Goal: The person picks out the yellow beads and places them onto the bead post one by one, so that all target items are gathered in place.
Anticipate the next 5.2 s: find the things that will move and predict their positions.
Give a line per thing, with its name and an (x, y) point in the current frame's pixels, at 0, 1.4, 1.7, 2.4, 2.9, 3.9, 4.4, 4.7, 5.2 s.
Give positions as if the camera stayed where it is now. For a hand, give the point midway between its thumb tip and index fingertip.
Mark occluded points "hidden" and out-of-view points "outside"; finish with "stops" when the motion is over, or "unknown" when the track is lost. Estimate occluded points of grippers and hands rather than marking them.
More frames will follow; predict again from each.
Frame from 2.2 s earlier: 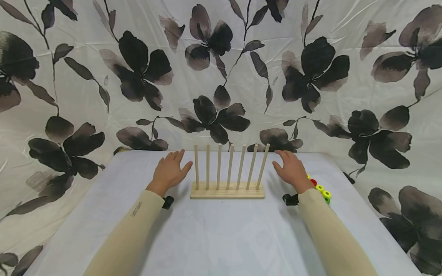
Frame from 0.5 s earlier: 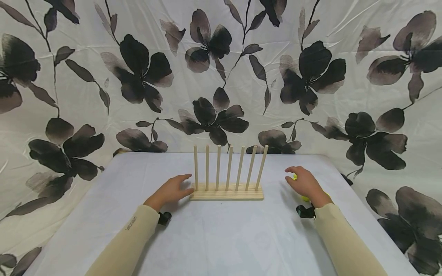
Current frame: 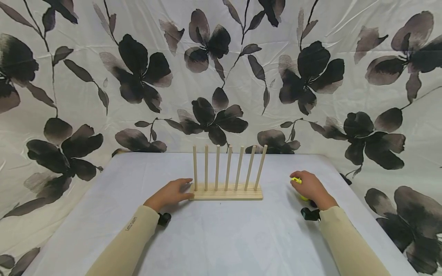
yellow bead: hidden (298, 187) (297, 186) (287, 175) (280, 164) (264, 136) (239, 132) (226, 132) (205, 137)
right hand: (283, 179) (292, 187) (290, 186) (278, 174) (273, 163) (256, 137) (235, 134) (224, 133) (207, 137)

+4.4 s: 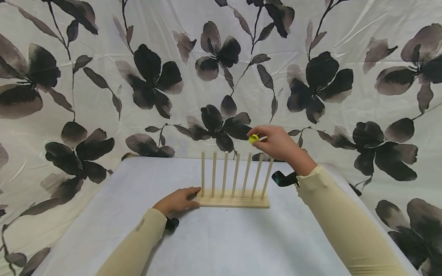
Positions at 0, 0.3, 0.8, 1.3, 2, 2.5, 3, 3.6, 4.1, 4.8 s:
yellow bead: (253, 139) (243, 139) (225, 142) (209, 146) (204, 150) (203, 152) (203, 195) stops
right hand: (244, 141) (233, 140) (216, 144) (201, 147) (195, 151) (195, 153) (195, 153) (202, 150) (216, 155) (242, 165)

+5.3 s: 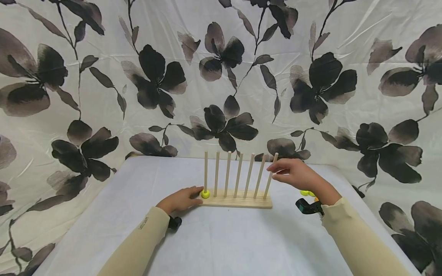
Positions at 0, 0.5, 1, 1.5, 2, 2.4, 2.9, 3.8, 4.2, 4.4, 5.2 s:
yellow bead: (315, 207) (315, 207) (315, 207) (315, 207) (315, 207) (315, 207) (314, 206) (313, 206) (311, 206) (309, 204) (296, 197)
right hand: (264, 174) (274, 180) (281, 184) (289, 191) (297, 198) (302, 202) (304, 206) (303, 207) (302, 207) (298, 206) (284, 200)

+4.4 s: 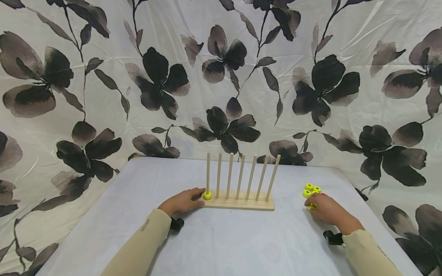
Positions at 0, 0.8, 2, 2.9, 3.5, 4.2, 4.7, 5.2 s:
yellow bead: (311, 206) (298, 199) (280, 190) (265, 183) (255, 175) (247, 165) (241, 159) (233, 155)
right hand: (301, 209) (286, 202) (269, 191) (256, 183) (245, 176) (238, 166) (231, 160) (224, 156)

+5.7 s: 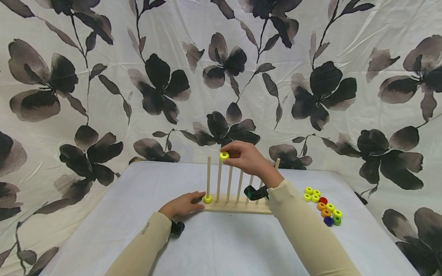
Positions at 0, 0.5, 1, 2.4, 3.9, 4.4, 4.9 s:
yellow bead: (224, 156) (218, 153) (213, 152) (210, 154) (208, 195) stops
right hand: (216, 157) (209, 154) (205, 152) (202, 154) (229, 140) (246, 137) (263, 142)

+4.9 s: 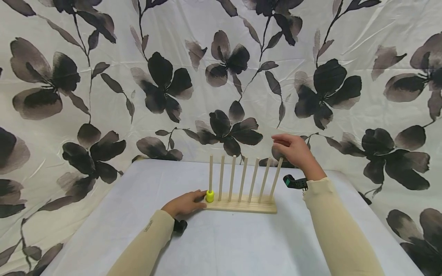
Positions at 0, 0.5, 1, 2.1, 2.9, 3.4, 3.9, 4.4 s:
yellow bead: hidden (309, 197) (309, 197) (309, 197) (309, 197) (308, 196) (306, 192) (301, 182)
right hand: (266, 141) (279, 152) (283, 161) (293, 181) (301, 194) (301, 197) (296, 193) (290, 182)

